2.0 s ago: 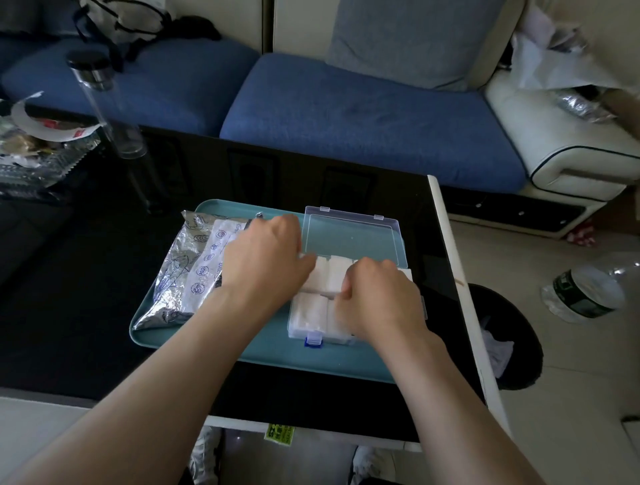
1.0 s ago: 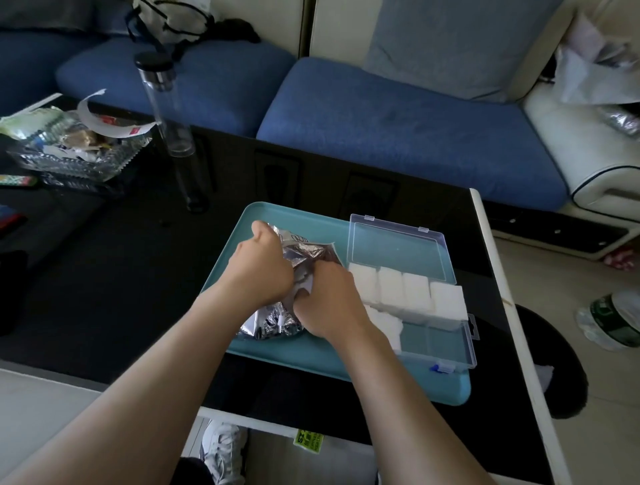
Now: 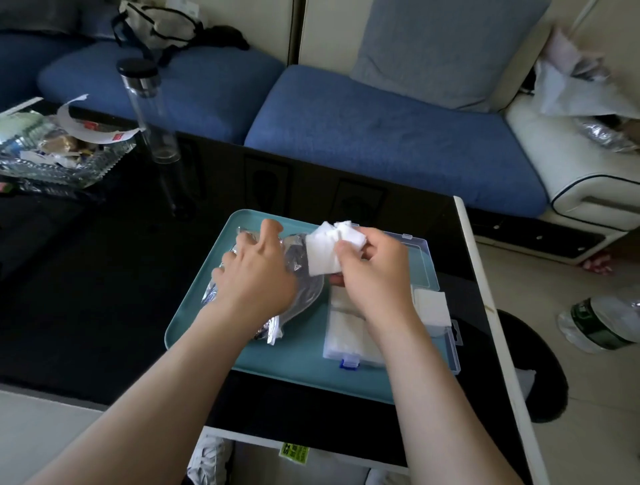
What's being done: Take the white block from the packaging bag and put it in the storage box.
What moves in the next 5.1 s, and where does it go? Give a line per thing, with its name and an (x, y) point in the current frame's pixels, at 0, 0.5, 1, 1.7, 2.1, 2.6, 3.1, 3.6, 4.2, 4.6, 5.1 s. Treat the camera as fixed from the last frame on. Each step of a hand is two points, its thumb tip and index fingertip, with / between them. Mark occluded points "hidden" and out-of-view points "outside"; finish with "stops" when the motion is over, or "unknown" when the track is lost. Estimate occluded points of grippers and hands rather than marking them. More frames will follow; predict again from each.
silver foil packaging bag: (275, 285) (245, 283) stops
stack of white square pads: (333, 247) (367, 234) (374, 243) (390, 245) (373, 244) (389, 257) (388, 253) (391, 246) (381, 245) (355, 235) (372, 250)
left hand: (285, 270)/(277, 236) (361, 231)/(367, 232) (366, 238)/(361, 239) (373, 242)/(387, 247) (351, 240)/(366, 239) (378, 251)/(394, 258) (368, 242)/(384, 248) (375, 226)/(392, 234) (372, 235)/(390, 233) (347, 240)/(364, 234) (359, 233)/(374, 240)
right hand: (338, 243)/(334, 234) (368, 238)/(381, 220) (442, 241)/(438, 236) (412, 252)/(411, 241) (431, 242)/(428, 227) (409, 253)/(413, 224) (414, 253)/(410, 235) (411, 243)/(411, 231) (388, 241)/(400, 228) (405, 251)/(404, 249) (386, 255)/(384, 243)

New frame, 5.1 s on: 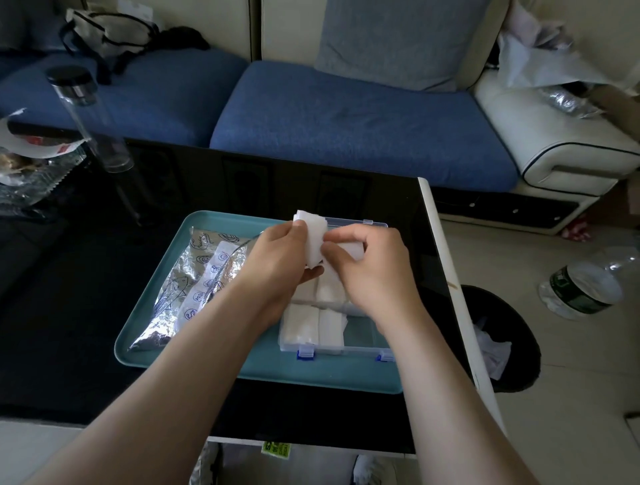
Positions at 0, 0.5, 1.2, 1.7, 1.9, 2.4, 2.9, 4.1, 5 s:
stack of white square pads: (313, 238) (316, 239) (334, 236) (330, 227) (327, 229) (321, 237) (325, 237) (332, 251) (324, 258)
left hand: (298, 222)/(316, 228) (299, 227)/(311, 227) (318, 243)/(334, 245) (311, 240)/(332, 227) (306, 226)/(325, 227) (303, 233)/(320, 227) (306, 227)/(320, 228) (324, 254)/(339, 250) (322, 264)/(339, 263)
right hand: (326, 241)/(325, 230) (324, 248)/(326, 251) (342, 245)/(347, 258) (337, 235)/(342, 245) (320, 240)/(328, 256) (332, 232)/(335, 235) (332, 233)/(338, 229) (346, 222)/(344, 209) (306, 284)/(316, 232)

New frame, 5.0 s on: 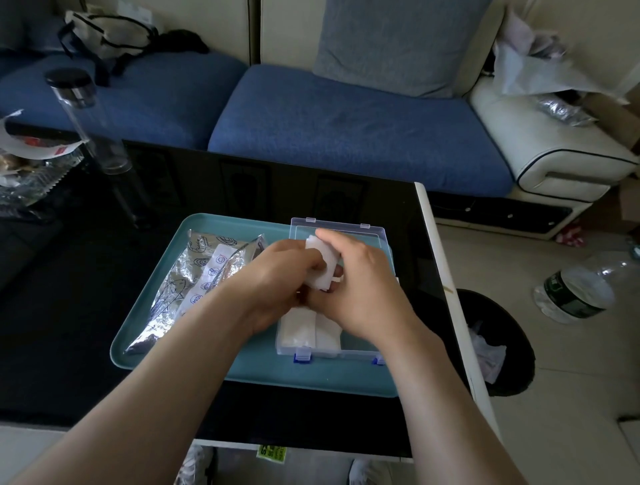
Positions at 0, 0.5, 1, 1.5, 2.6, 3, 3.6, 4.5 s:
silver foil packaging bag: (195, 285) (195, 285) (195, 285) (195, 285) (195, 285) (195, 285) (201, 297) (208, 285)
stack of white square pads: (321, 262) (330, 275) (337, 322) (322, 332) (323, 328) stops
left hand: (319, 267)/(336, 267) (317, 293)/(337, 272) (318, 336)/(314, 315) (310, 353)/(299, 320) (305, 324)/(305, 315) (265, 266)/(256, 249) (224, 270)/(218, 264) (183, 244)/(185, 252)
right hand: (304, 288)/(314, 236) (332, 282)/(322, 258) (347, 308)/(338, 293) (326, 319)/(341, 311) (342, 320)/(348, 325) (334, 328)/(324, 327) (322, 318)/(309, 313) (219, 301)/(231, 317)

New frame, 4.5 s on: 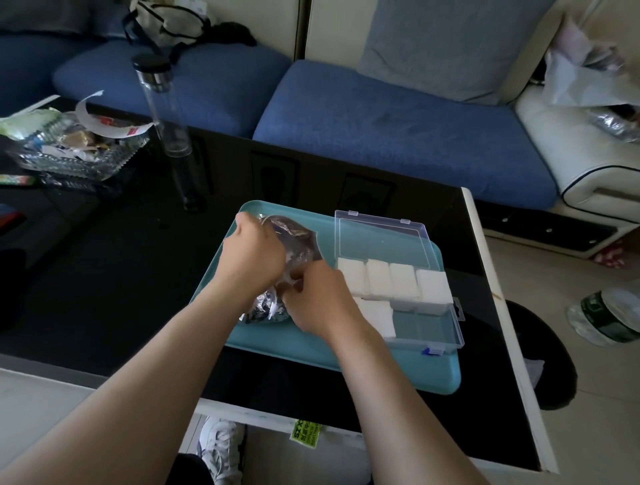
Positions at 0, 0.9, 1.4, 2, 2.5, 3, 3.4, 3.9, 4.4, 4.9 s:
silver foil packaging bag: (278, 268) (275, 262) (288, 259) (292, 271) (290, 264) (287, 259) stops
stack of white square pads: hidden hidden hidden hidden (339, 249) (383, 223) (412, 231) (408, 243) (399, 261) (413, 250)
left hand: (260, 227)/(258, 235) (261, 221)/(254, 230) (293, 237)/(271, 252) (325, 252)/(317, 236) (295, 247)/(304, 235) (353, 192)/(351, 234) (372, 216)/(377, 225) (392, 217)/(404, 233) (376, 232)/(382, 250) (356, 240)/(366, 253)
right hand: (285, 284)/(298, 300) (287, 276)/(296, 293) (304, 243)/(307, 251) (330, 241)/(330, 230) (355, 246)/(354, 227) (399, 228)/(407, 203) (428, 224)/(428, 211) (417, 231)/(420, 221) (400, 248)/(404, 239) (426, 237)/(433, 217)

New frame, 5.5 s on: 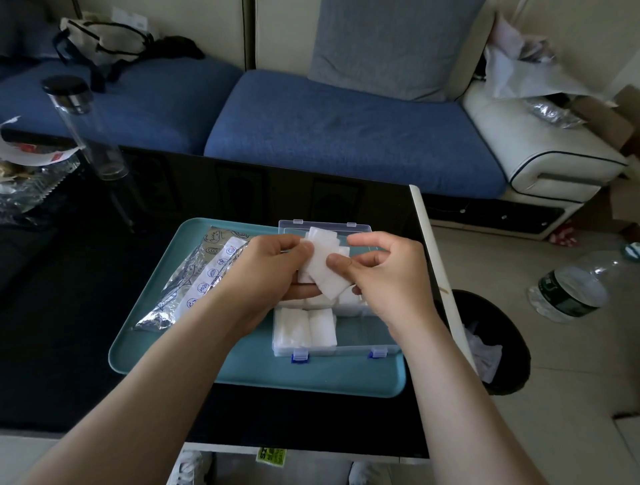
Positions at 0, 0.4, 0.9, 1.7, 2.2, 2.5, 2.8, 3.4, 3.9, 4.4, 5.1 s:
silver foil packaging bag: (197, 280) (197, 280) (197, 280) (197, 280) (197, 280) (197, 280) (197, 280) (198, 286) (214, 290) (201, 290) (208, 285)
stack of white square pads: (325, 262) (328, 260) (326, 269) (328, 278) (359, 315) (354, 328) (348, 334) (352, 334) stops
left hand: (307, 247)/(322, 255) (318, 241)/(333, 255) (314, 256)/(336, 271) (317, 280)/(327, 283) (314, 314)/(322, 311) (319, 350)/(328, 320) (320, 350)/(328, 319) (263, 260)/(236, 243) (209, 276)/(205, 265) (193, 274)/(181, 261) (184, 265)/(180, 257)
right hand: (330, 256)/(348, 237) (334, 252)/(352, 244) (331, 255)/(337, 236) (327, 277)/(328, 247) (364, 304)/(358, 294) (359, 319)/(368, 313) (349, 322)/(361, 317) (326, 283)/(316, 284) (264, 283)/(252, 290) (220, 288)/(230, 289) (247, 270)/(236, 276)

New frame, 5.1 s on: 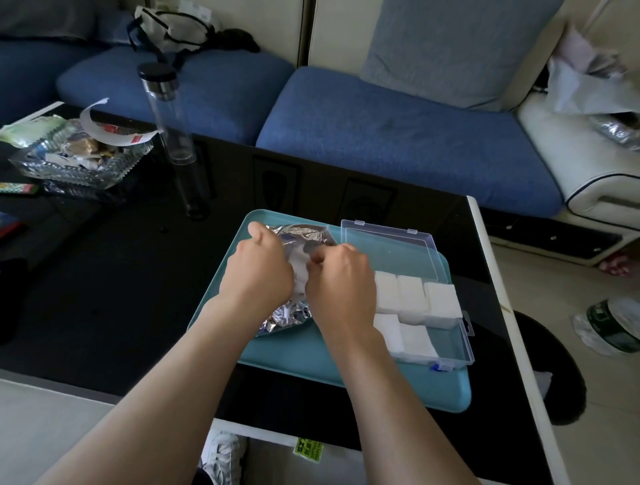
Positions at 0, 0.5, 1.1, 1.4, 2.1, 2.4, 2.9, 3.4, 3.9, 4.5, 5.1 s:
silver foil packaging bag: (290, 278) (286, 268) (288, 278) (284, 272) (272, 268) (274, 267) (260, 274) stops
bunch of white square pads: hidden hidden (324, 267) (321, 261) (322, 257) (344, 242) (385, 225) (414, 297) (442, 302) (415, 280) (418, 275)
left hand: (267, 256)/(265, 248) (277, 239)/(267, 240) (306, 229)/(277, 232) (313, 259)/(296, 248) (278, 261)/(299, 217) (282, 255)/(297, 218) (387, 218)/(394, 233) (399, 279)/(401, 287) (431, 299)/(426, 302) (422, 277)/(421, 277) (391, 274)/(391, 258)
right hand: (322, 267)/(311, 272) (306, 251)/(306, 256) (335, 259)/(329, 249) (307, 274)/(317, 261) (335, 257)/(323, 248) (365, 246)/(352, 233) (403, 245)/(402, 219) (475, 338)/(481, 309) (501, 325)/(511, 290) (442, 284)/(443, 266) (461, 282)/(466, 269)

